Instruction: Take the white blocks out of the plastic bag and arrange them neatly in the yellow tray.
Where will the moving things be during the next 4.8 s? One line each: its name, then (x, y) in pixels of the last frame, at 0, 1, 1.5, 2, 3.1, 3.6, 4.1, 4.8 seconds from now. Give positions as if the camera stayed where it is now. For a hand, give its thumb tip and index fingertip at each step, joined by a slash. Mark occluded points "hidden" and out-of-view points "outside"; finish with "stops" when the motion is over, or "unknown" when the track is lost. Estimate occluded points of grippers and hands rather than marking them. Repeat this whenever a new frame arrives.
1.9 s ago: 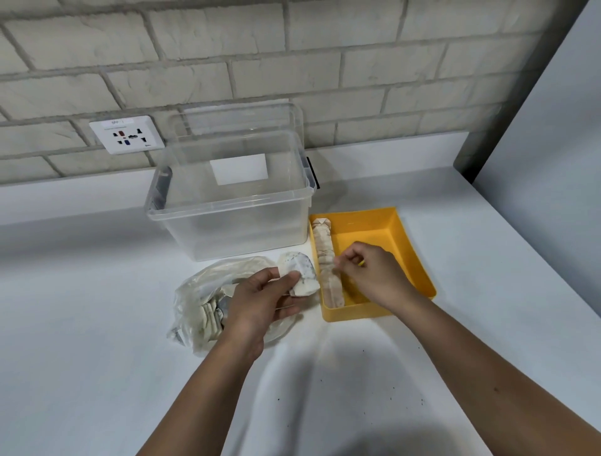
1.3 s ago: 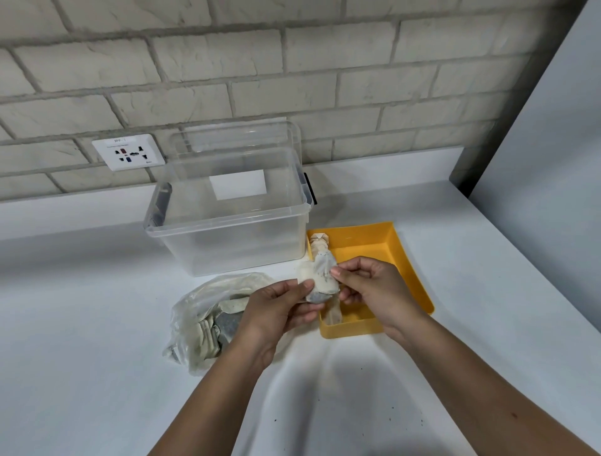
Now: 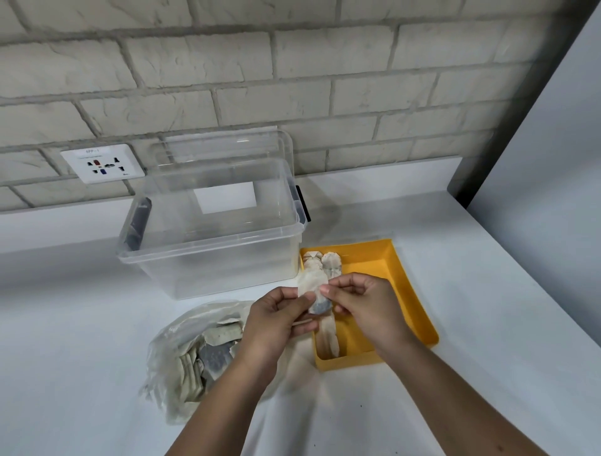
white and grey sachet: (316, 291) (333, 270) (330, 263) (330, 263) hidden hidden hidden hidden
white and grey sachet: hidden (308, 296) (308, 282) (338, 280) (331, 285) stops
left hand: (314, 294)/(311, 297) (304, 300)/(305, 298) (304, 286)/(304, 287) (316, 309)/(306, 282) (207, 350)/(217, 338) (221, 378)/(226, 344) (206, 346)/(201, 367) (186, 342)/(188, 371)
right hand: (321, 288)/(326, 285) (341, 271)/(343, 269) (321, 273)/(319, 275) (342, 279)/(347, 279) (242, 355)/(237, 350) (245, 356)/(251, 353) (237, 367)/(243, 358) (240, 362)/(244, 356)

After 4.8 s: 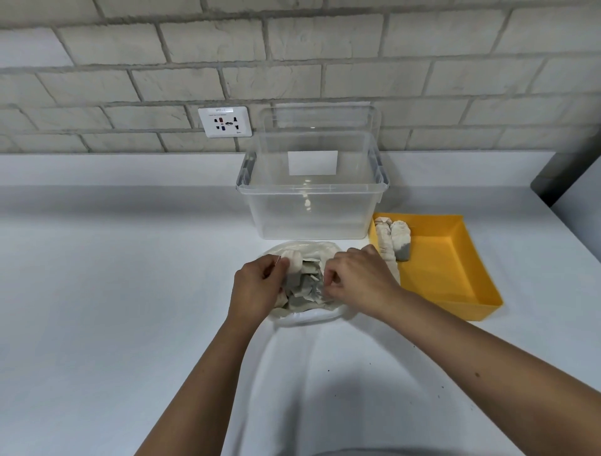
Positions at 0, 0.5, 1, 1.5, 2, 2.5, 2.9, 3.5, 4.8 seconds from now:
white and grey sachet: hidden (312, 282) (318, 276) (329, 306) (274, 284) (276, 287) hidden hidden hidden
white and grey sachet: hidden hidden hidden hidden (297, 267) (308, 285) (311, 291) (285, 282) (386, 251)
white and grey sachet: hidden hidden hidden hidden hidden hidden hidden (306, 261) (406, 254)
left hand: (283, 258)/(281, 280) (286, 262)/(294, 273) (319, 283)/(325, 287) (316, 290)/(332, 301) (272, 279)/(279, 289) (269, 278)/(283, 289) (299, 275)/(319, 285) (280, 275)/(283, 291) (383, 245)/(380, 257)
right hand: (321, 282)/(324, 280) (317, 279)/(320, 277) (318, 278)/(312, 257) (328, 295)/(324, 284) (305, 271)/(301, 264) (310, 279)/(314, 284) (314, 284)/(320, 290) (317, 268)/(317, 259) (411, 246)/(418, 249)

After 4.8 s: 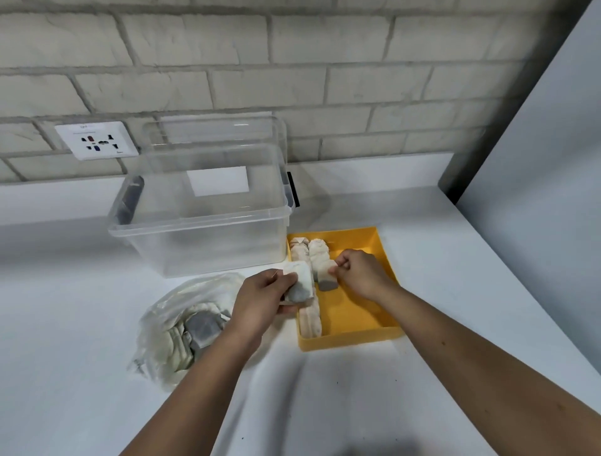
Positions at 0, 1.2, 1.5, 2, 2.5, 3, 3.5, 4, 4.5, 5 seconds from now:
white and grey sachet: hidden hidden hidden (284, 274) (286, 267) (285, 268) (291, 272) (327, 274) (326, 291) (324, 293)
white and grey sachet: hidden hidden hidden hidden (301, 275) (330, 290) (323, 284) (328, 294) hidden hidden
white and grey sachet: (298, 282) (307, 276) (324, 267) (322, 278) hidden hidden hidden hidden hidden hidden
left hand: (294, 276)/(294, 288) (298, 279)/(303, 278) (293, 279)/(298, 279) (278, 278)/(282, 279) (293, 274)/(285, 280) (280, 269)/(282, 274) (286, 272)/(287, 277) (292, 275)/(287, 264) (298, 291)/(292, 275) (253, 268)/(254, 256)
right hand: (330, 266)/(336, 268) (317, 274)/(318, 275) (334, 262)/(334, 263) (330, 272)/(332, 274) (304, 275)/(306, 276) (331, 293)/(337, 289) (323, 276)/(334, 266) (335, 268)/(335, 269) (331, 289)/(336, 289) (313, 269)/(322, 262)

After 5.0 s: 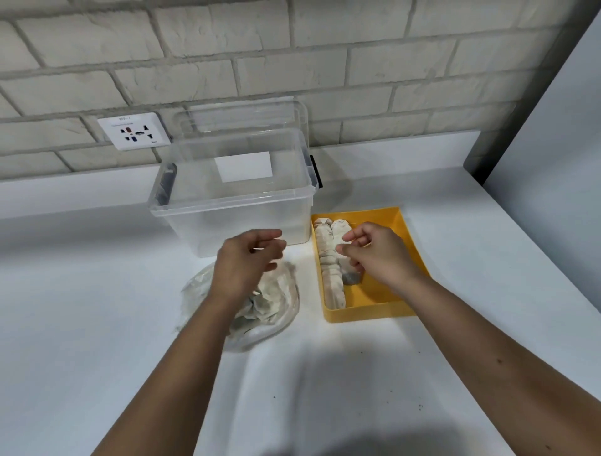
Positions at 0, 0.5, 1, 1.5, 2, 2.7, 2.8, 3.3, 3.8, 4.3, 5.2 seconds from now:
white and grey sachet: hidden hidden hidden (247, 293) (226, 289) (205, 290) (204, 289) (216, 295) hidden hidden hidden
white and grey mottled sachet: hidden hidden hidden hidden hidden (232, 318) (233, 310) (238, 304) (232, 295) (224, 295) (214, 290)
left hand: (279, 243)/(280, 233) (251, 313)/(261, 303) (252, 308)/(242, 321) (232, 297)/(239, 298) (221, 281)/(224, 283) (198, 282)/(203, 286) (195, 282)/(201, 285) (204, 284)/(215, 289) (211, 287)/(225, 292) (219, 289)/(224, 294) (207, 280)/(213, 286)
right hand: (336, 245)/(345, 239) (267, 297)/(262, 299) (278, 287)/(274, 291) (259, 288)/(263, 283) (238, 277)/(240, 272) (238, 312)/(234, 306) (241, 304)/(241, 300) (244, 288)/(244, 292) (242, 271)/(243, 281) (237, 272)/(243, 278) (255, 287)/(255, 287)

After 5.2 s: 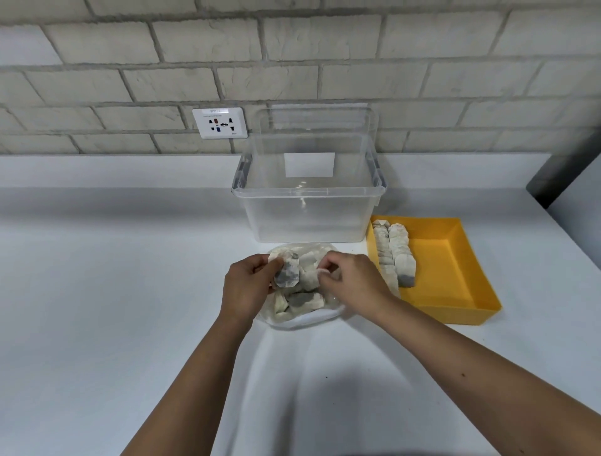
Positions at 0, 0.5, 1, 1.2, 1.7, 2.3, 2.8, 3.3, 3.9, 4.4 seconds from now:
white and grey sachet: hidden hidden hidden hidden hidden (373, 269) (372, 271) (388, 270) (415, 286) (413, 288)
white and grey mottled sachet: (285, 269) (354, 264) (371, 267) (369, 267) (379, 267) (422, 267) (407, 285) (419, 286) hidden hidden
white and grey sachet: (316, 275) (420, 270) (411, 276) (410, 276) hidden hidden hidden hidden hidden hidden
left hand: (280, 259)/(285, 265) (348, 255)/(352, 259) (364, 257)/(367, 266) (363, 257)/(364, 265) (374, 259)/(376, 265) (371, 259)/(373, 265) (370, 261)/(372, 267) (379, 260)/(389, 264) (375, 262)/(375, 272) (379, 261)/(379, 267)
right hand: (321, 273)/(320, 273) (421, 259)/(418, 258) (409, 273)/(411, 265) (405, 274)/(410, 261) (389, 258)/(396, 260) (430, 255)/(433, 259) (414, 280)/(419, 279) (399, 255)/(398, 253) (419, 277)/(422, 277) (408, 274)/(420, 266)

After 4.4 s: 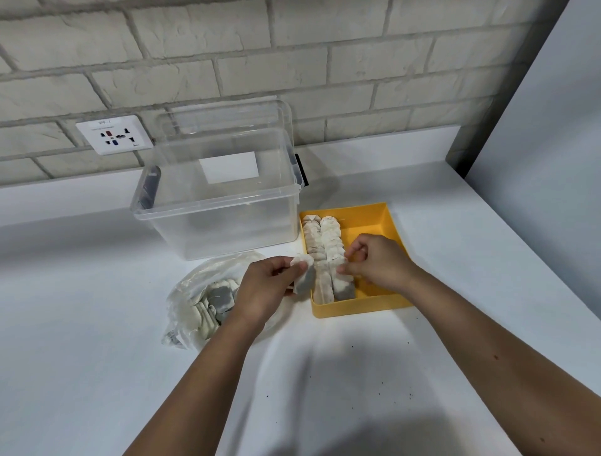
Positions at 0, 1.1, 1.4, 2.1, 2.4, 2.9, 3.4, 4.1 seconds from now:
white and grey sachet: (303, 275) (342, 286) (344, 285) (344, 285) (344, 285) (344, 285) (344, 285) hidden
white and grey sachet: hidden hidden hidden (242, 315) (239, 318) (246, 280) (256, 280) (248, 293)
left hand: (303, 263)/(306, 269) (311, 283)/(307, 271) (281, 263)/(280, 253) (236, 323)/(233, 307) (240, 326)/(241, 298) (212, 294)/(216, 289) (218, 295)/(218, 305) (217, 285)/(226, 285)
right hand: (335, 270)/(346, 259) (342, 287)/(358, 293) (325, 263)/(336, 254) (253, 318)/(257, 299) (247, 324)/(255, 314) (234, 269)/(239, 268) (247, 273)/(250, 273) (242, 272)/(241, 271)

